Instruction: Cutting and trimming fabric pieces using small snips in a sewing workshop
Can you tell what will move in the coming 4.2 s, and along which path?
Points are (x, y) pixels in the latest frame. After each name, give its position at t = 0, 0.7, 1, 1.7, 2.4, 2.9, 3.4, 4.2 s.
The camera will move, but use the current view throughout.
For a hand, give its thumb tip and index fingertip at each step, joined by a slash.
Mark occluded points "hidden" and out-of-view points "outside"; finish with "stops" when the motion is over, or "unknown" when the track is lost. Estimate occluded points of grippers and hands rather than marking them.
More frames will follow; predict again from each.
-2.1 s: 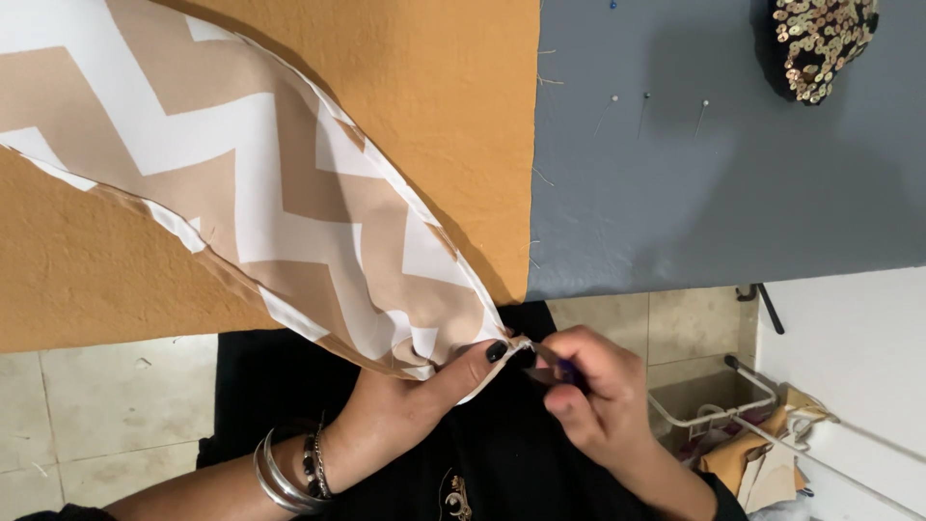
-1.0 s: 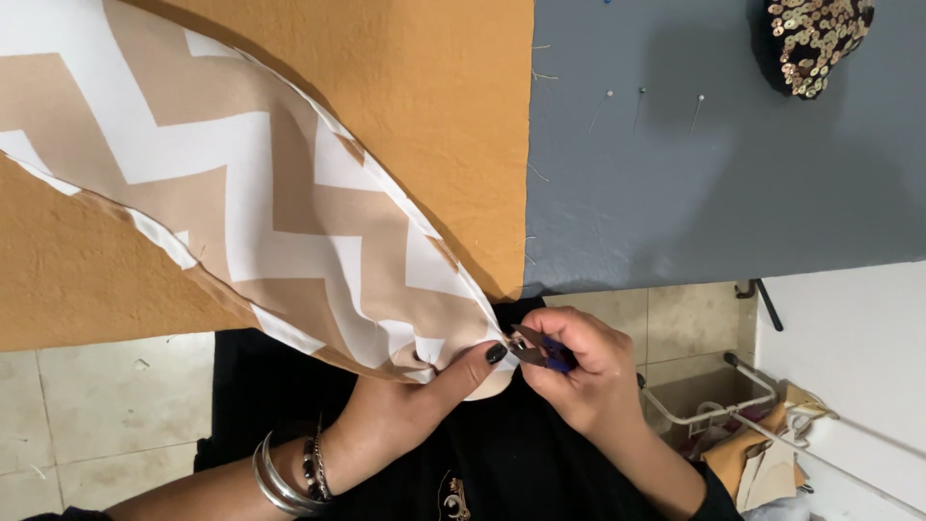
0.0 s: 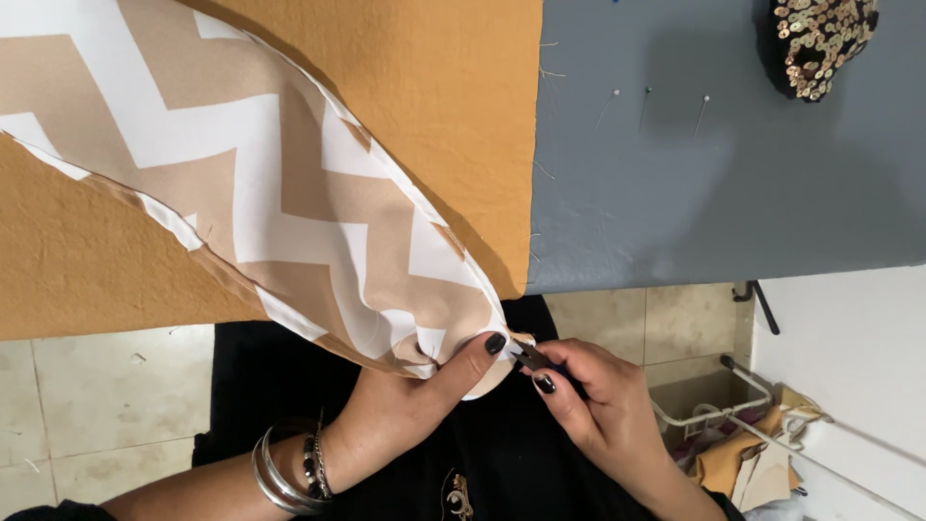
beige and white chevron fabric: (258, 197) (259, 197) (259, 195) (258, 195) (253, 199) (250, 213) (251, 223) (259, 207)
small thread snips with purple handle: (544, 365) (541, 360) (538, 365) (538, 358) (569, 363) (563, 341) (559, 351) (546, 371)
left hand: (492, 345)/(511, 325) (486, 343)/(488, 330) (485, 340)/(482, 331) (485, 341)/(491, 325) (479, 342)/(474, 348) (485, 353)/(483, 328) (481, 347)/(478, 329) (490, 344)/(485, 340)
right hand: (544, 374)/(529, 364) (542, 364)/(530, 370) (538, 365)/(534, 377) (537, 357)/(531, 372) (535, 372)/(535, 346) (529, 337)/(528, 330) (531, 349)/(526, 336) (547, 377)/(530, 371)

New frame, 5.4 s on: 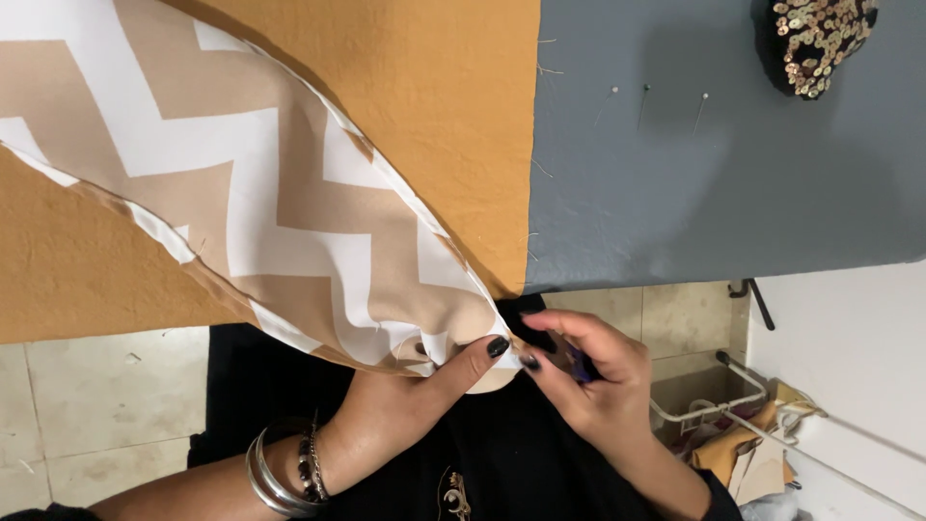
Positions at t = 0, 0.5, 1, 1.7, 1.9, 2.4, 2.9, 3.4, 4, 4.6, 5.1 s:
small thread snips with purple handle: (576, 360) (568, 349) (564, 361) (587, 368) (549, 372) (541, 363) (539, 362) (536, 362) (571, 354) (560, 347) (548, 370)
left hand: (489, 344)/(487, 341) (494, 352)/(484, 319) (493, 345)/(491, 327) (490, 348)/(486, 328) (493, 343)/(495, 329) (487, 341)/(484, 333) (489, 342)/(489, 331) (490, 344)/(487, 342) (490, 351)/(495, 318) (491, 342)/(491, 324) (487, 339)/(472, 323)
right hand: (525, 363)/(533, 332) (536, 343)/(537, 336) (531, 356)/(536, 343) (576, 373)/(558, 351) (554, 383)/(535, 376) (551, 367)/(529, 371) (546, 361)/(526, 373) (545, 366)/(535, 380) (534, 346)/(538, 337) (531, 347)/(533, 331) (540, 382)/(532, 365)

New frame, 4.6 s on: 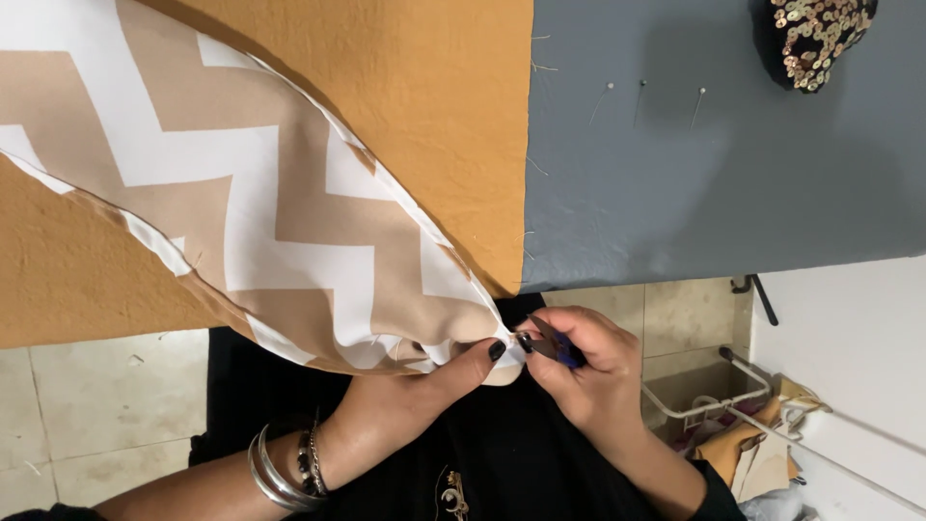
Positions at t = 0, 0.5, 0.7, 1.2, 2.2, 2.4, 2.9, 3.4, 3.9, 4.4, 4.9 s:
small thread snips with purple handle: (557, 346) (545, 370) (540, 367) (536, 363) (561, 376) (555, 363) (562, 353) (547, 401) (541, 364) stops
right hand: (527, 347)/(529, 330) (536, 382)/(529, 365) (538, 374)/(530, 365) (534, 370)/(523, 369) (511, 361)/(523, 335) (526, 355)/(524, 337) (527, 347)/(528, 342) (561, 402)/(533, 390) (548, 368)/(530, 373) stops

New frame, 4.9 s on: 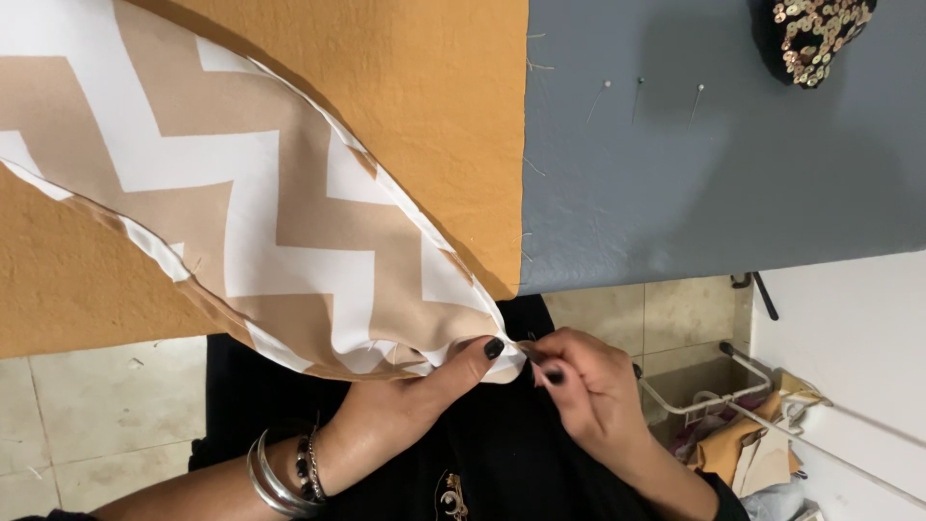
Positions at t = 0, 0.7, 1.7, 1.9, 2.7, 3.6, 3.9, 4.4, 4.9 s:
beige and white chevron fabric: (253, 229) (255, 238) (252, 232) (253, 234) (255, 236) (261, 242) (259, 246) (258, 237) (256, 235)
small thread snips with purple handle: (541, 362) (563, 343) (537, 363) (537, 362) (534, 358) (561, 342) (563, 345) (549, 370) (543, 359)
left hand: (485, 352)/(483, 315) (485, 354)/(475, 304) (487, 348)/(481, 316) (484, 348)/(479, 314) (488, 350)/(488, 312) (495, 354)/(490, 293) (486, 350)/(477, 300) (489, 339)/(491, 312) (483, 341)/(477, 301)
right hand: (546, 366)/(531, 370) (530, 337)/(527, 331) (547, 369)/(530, 362) (544, 365)/(528, 362) (538, 354)/(530, 369) (535, 340)/(528, 329) (532, 346)/(528, 333) (548, 385)/(535, 368) (539, 368)/(530, 359)

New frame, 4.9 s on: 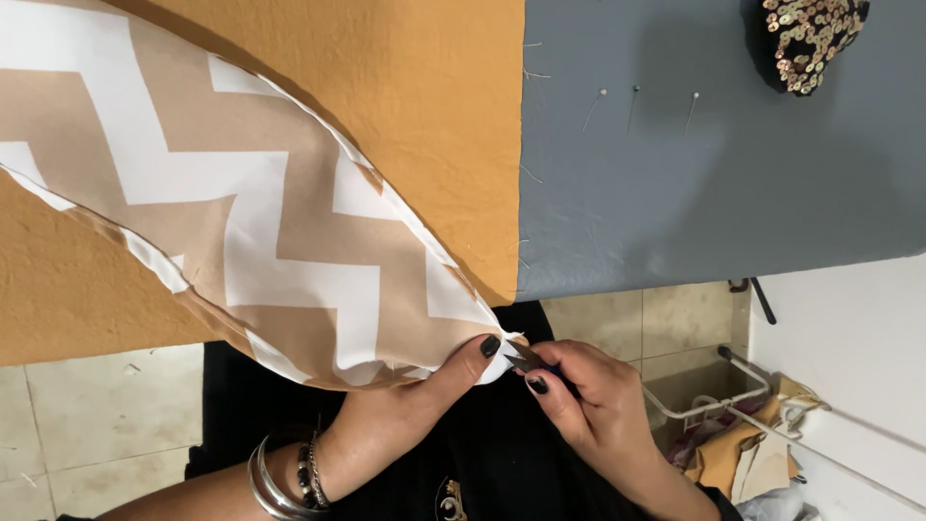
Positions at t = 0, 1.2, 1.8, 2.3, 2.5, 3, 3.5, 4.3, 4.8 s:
beige and white chevron fabric: (255, 242) (255, 241) (254, 240) (261, 247) (259, 242) (265, 252) stops
small thread snips with purple handle: (541, 365) (540, 365) (533, 361) (530, 365) (572, 361) (562, 342) (565, 353) (541, 370) (537, 368)
right hand: (537, 374)/(528, 365) (535, 373)/(524, 370) (535, 366)/(523, 371) (530, 368)/(526, 374) (520, 381)/(522, 334) (528, 335)/(523, 335) (536, 358)/(537, 334) (543, 375)/(529, 368) (539, 373)/(526, 369)

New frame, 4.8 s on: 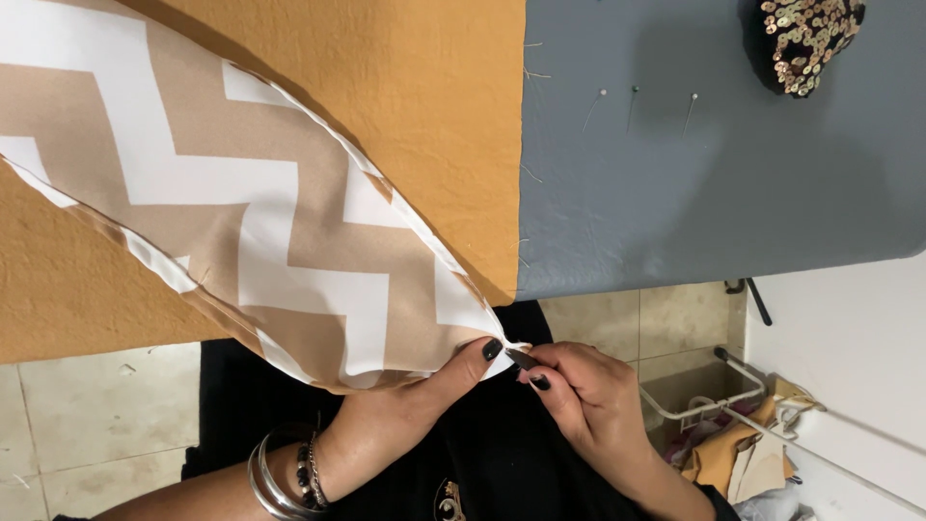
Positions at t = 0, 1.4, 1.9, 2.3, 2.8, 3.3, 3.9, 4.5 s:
small thread snips with purple handle: (535, 365) (531, 358) (532, 361) (530, 359) (529, 361) (530, 361) (525, 361) (561, 360)
left hand: (488, 355)/(467, 303) (485, 351)/(470, 315) (480, 349)/(469, 311) (480, 349)/(467, 310) (481, 352)/(467, 313) (480, 350)/(470, 315) (487, 352)/(474, 321) (492, 359)/(476, 306)
right hand: (538, 369)/(525, 366) (534, 362)/(523, 366) (535, 362)/(524, 370) (532, 362)/(522, 367) (531, 365)/(520, 363) (534, 365)/(523, 366) (527, 361)/(520, 370) (523, 352)/(524, 339)

